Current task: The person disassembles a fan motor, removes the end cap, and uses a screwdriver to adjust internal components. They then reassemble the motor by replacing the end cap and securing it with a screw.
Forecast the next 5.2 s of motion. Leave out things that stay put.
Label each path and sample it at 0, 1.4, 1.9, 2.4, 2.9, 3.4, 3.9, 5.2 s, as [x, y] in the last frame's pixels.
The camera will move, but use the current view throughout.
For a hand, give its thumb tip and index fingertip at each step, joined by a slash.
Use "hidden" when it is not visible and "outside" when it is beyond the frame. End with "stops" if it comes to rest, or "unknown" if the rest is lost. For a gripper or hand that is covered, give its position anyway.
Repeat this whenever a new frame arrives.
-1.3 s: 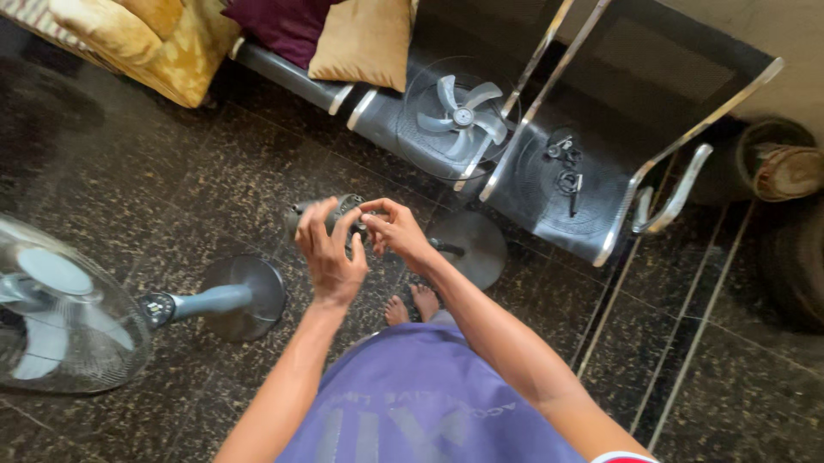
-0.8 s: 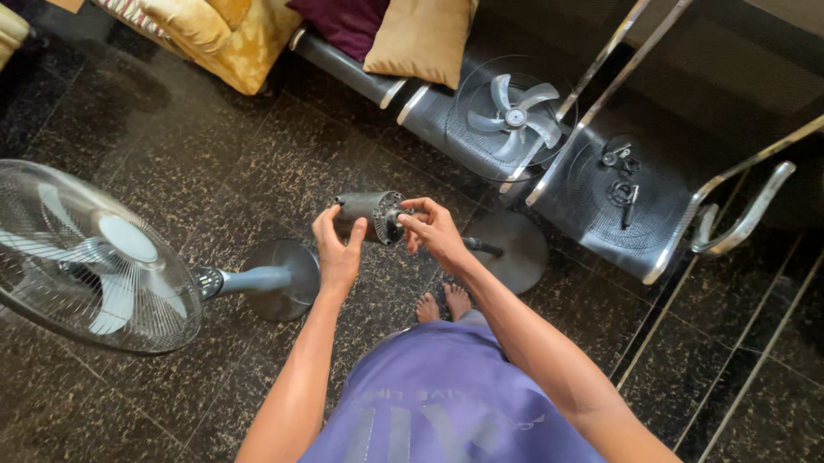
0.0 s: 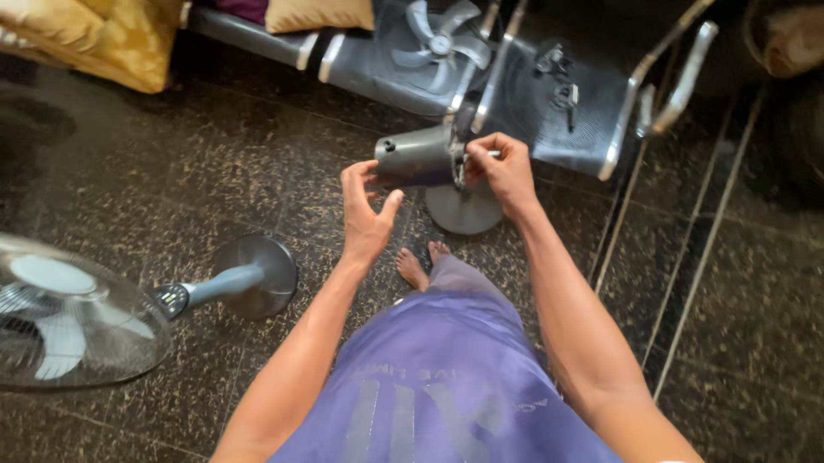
bladeless pedestal fan with grey motor head: [418, 157] [444, 191] stops
small round grey cap: [540, 81] [540, 81] [540, 81] [540, 81] [525, 68] [537, 66] [534, 65] [535, 49]
left hand: [398, 195]/[375, 163] [593, 220]/[584, 210] [571, 130]/[576, 135] [548, 135]/[547, 138] [521, 106]/[515, 109] [531, 86]/[528, 81] [526, 91]/[524, 90] [520, 69]/[535, 58]
right hand: [472, 145]/[468, 149] [609, 191]/[601, 187] [591, 95]/[586, 95] [533, 80]/[532, 77] [524, 81]/[525, 81] [538, 82]/[539, 83] [535, 78]/[540, 74] [538, 64]/[543, 63]

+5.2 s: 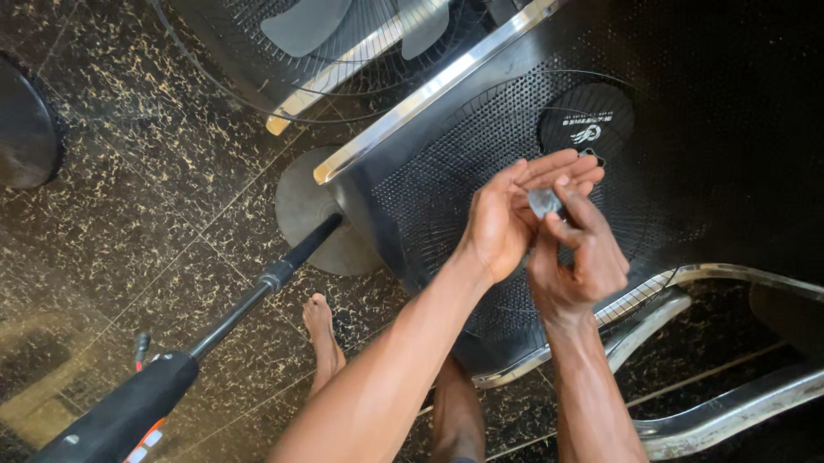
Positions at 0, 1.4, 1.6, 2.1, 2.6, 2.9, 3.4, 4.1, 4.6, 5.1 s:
small round grey cap: [543, 203] [499, 153] [575, 71] stops
black-handled screwdriver: [514, 264] [514, 264] [514, 264] [508, 214] [487, 299] [457, 447] hidden hidden hidden hidden
left hand: [521, 159]/[578, 155] [442, 195]/[451, 195] [447, 201]/[460, 193] [457, 209]/[460, 209] [458, 243]/[469, 236] [400, 367]/[418, 353] unknown
right hand: [549, 204]/[553, 221] [506, 142]/[504, 131] [522, 141]/[526, 124] [493, 225]/[519, 209] [504, 326]/[487, 285] outside/[446, 454] unknown

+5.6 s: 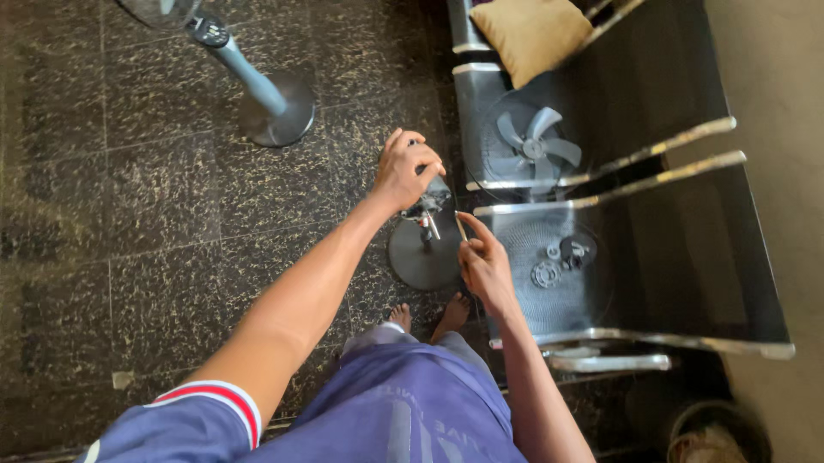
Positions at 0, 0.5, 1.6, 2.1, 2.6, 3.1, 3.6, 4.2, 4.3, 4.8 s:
bladeless pedestal fan with grey motor head: [427, 188] [394, 127] [349, 100] [309, 140] [312, 168] [309, 180] [316, 181] [322, 172] [323, 175] [321, 191]
black-handled screwdriver: [463, 237] [387, 140] [301, 34] [267, 51] [267, 85] [272, 94] [275, 94] [283, 93] [285, 96] [291, 111]
left hand: [438, 163]/[437, 174] [381, 80]/[385, 88] [302, 26]/[311, 33] [251, 64]/[262, 72] [251, 105]/[259, 100] [253, 110]/[261, 106] [262, 106]/[268, 101] [263, 116]/[267, 107] stops
right hand: [463, 248]/[459, 215] [399, 154]/[389, 125] [318, 56]/[308, 37] [281, 65]/[269, 54] [278, 96]/[270, 90] [290, 106]/[278, 100] [291, 106]/[280, 100] [295, 108]/[286, 98] [298, 111]/[289, 103] [303, 124]/[292, 115]

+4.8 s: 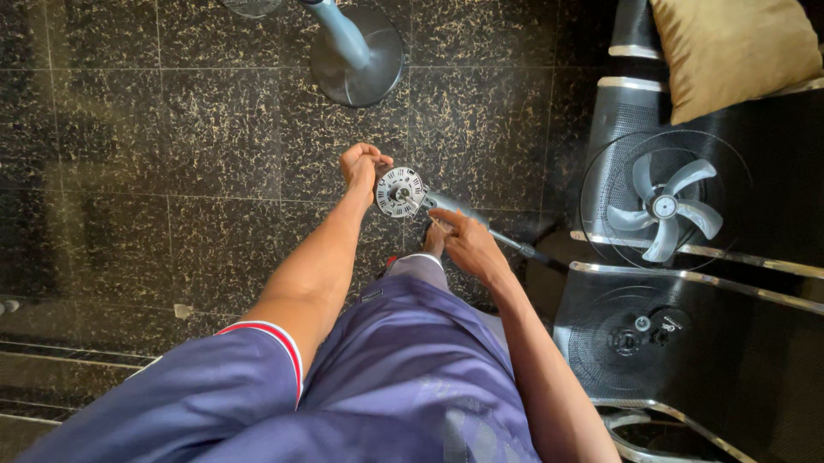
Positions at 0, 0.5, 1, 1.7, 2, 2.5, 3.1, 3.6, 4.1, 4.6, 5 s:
bladeless pedestal fan with grey motor head: [398, 190] [404, 191] [413, 169] [456, 174] [503, 198] [589, 205] [716, 265] [767, 293] [734, 257] [651, 236] [626, 206]
black-handled screwdriver: [440, 226] [448, 230] [458, 230] [503, 257] [543, 288] [655, 379] [625, 341] [605, 329] [606, 326] [573, 330] [623, 359]
left hand: [375, 160]/[379, 152] [384, 158]/[387, 150] [383, 150]/[385, 148] [426, 146]/[431, 141] [486, 154]/[493, 150] [610, 166]/[619, 158] [752, 231]/[762, 226] [805, 263]/[816, 256] [773, 223]/[787, 216] [682, 188]/[691, 185] [650, 156]/[656, 155]
right hand: [447, 237]/[431, 210] [446, 235]/[439, 214] [461, 244]/[448, 213] [501, 264]/[499, 230] [540, 296]/[541, 263] [650, 376]/[663, 354] [622, 345]/[626, 327] [604, 330]/[606, 313] [604, 325]/[605, 318] [570, 324]/[586, 316] [623, 292]/[754, 254]

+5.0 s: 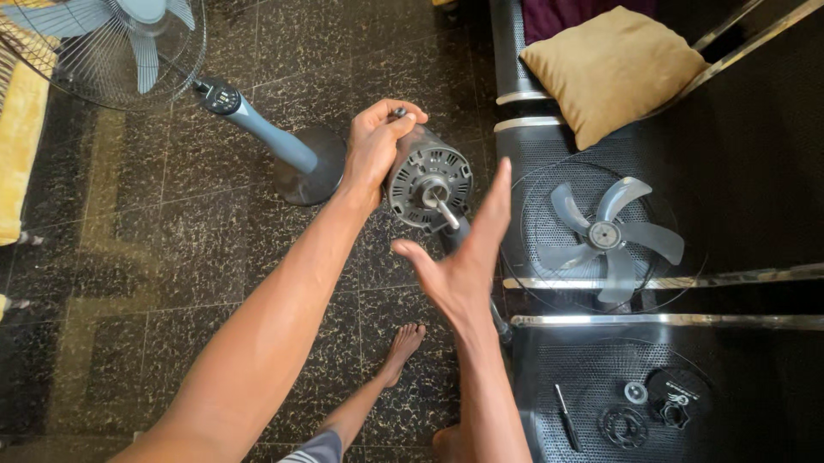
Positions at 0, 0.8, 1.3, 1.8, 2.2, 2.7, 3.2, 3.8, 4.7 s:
bladeless pedestal fan with grey motor head: [426, 177] [421, 151] [406, 156] [437, 153] [437, 154] [440, 154] [445, 158] [533, 192] [695, 241]
black-handled screwdriver: [566, 418] [566, 418] [566, 418] [566, 418] [566, 418] [566, 418] [566, 418] [553, 393] [604, 400]
left hand: [414, 118]/[423, 117] [392, 74]/[432, 104] [378, 92]/[407, 105] [409, 91]/[431, 99] [405, 90]/[435, 97] [431, 113]/[469, 122] [435, 121]/[467, 128] [536, 166]/[555, 168] [710, 220]/[705, 228]
right hand: [389, 247]/[506, 171] [385, 175]/[465, 112] [380, 185]/[433, 119] [398, 178]/[476, 110] [399, 180]/[479, 115] [405, 179]/[477, 123] [433, 235]/[522, 179] [561, 407]/[570, 403] [598, 403]/[595, 396]

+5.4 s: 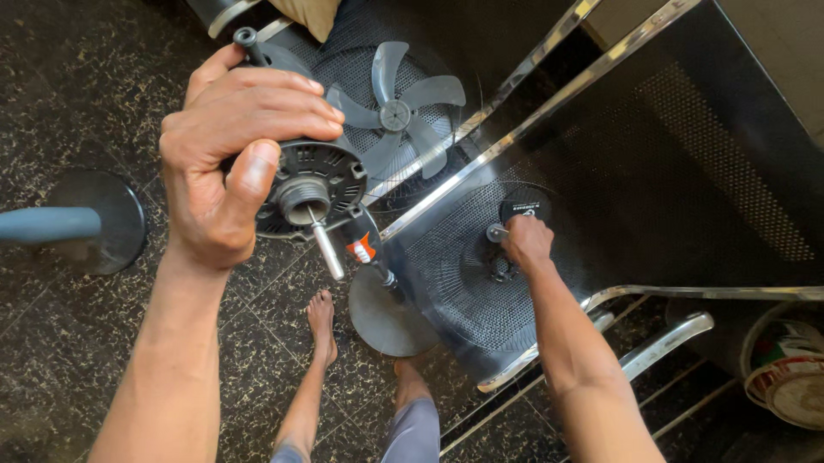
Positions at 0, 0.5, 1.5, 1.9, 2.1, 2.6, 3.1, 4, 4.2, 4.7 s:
bladeless pedestal fan with grey motor head: [299, 167] [306, 172] [297, 175] [295, 176] [298, 176] [295, 184] [284, 187] [258, 430] outside outside
small round grey cap: [496, 233] [496, 233] [496, 233] [496, 233] [496, 233] [496, 233] [494, 243] hidden hidden outside
black-handled screwdriver: [506, 234] [498, 239] [505, 238] [506, 239] [510, 238] [518, 234] [523, 238] [425, 435] outside [375, 415]
left hand: [275, 145]/[326, 136] [292, 149]/[340, 142] [277, 153]/[335, 146] [277, 157]/[333, 150] [279, 158]/[335, 150] [272, 167]/[328, 155] [262, 166]/[319, 166] [284, 404]/[298, 344] [272, 458]/[288, 397] [264, 445]/[256, 408]
right hand: [509, 239]/[510, 234] [496, 244]/[497, 243] [503, 239]/[503, 243] [505, 240]/[504, 243] [509, 246]/[506, 250] [512, 240]/[519, 236] [500, 244]/[511, 242] [351, 379]/[370, 347] [338, 397]/[342, 354] [394, 315]/[371, 307]

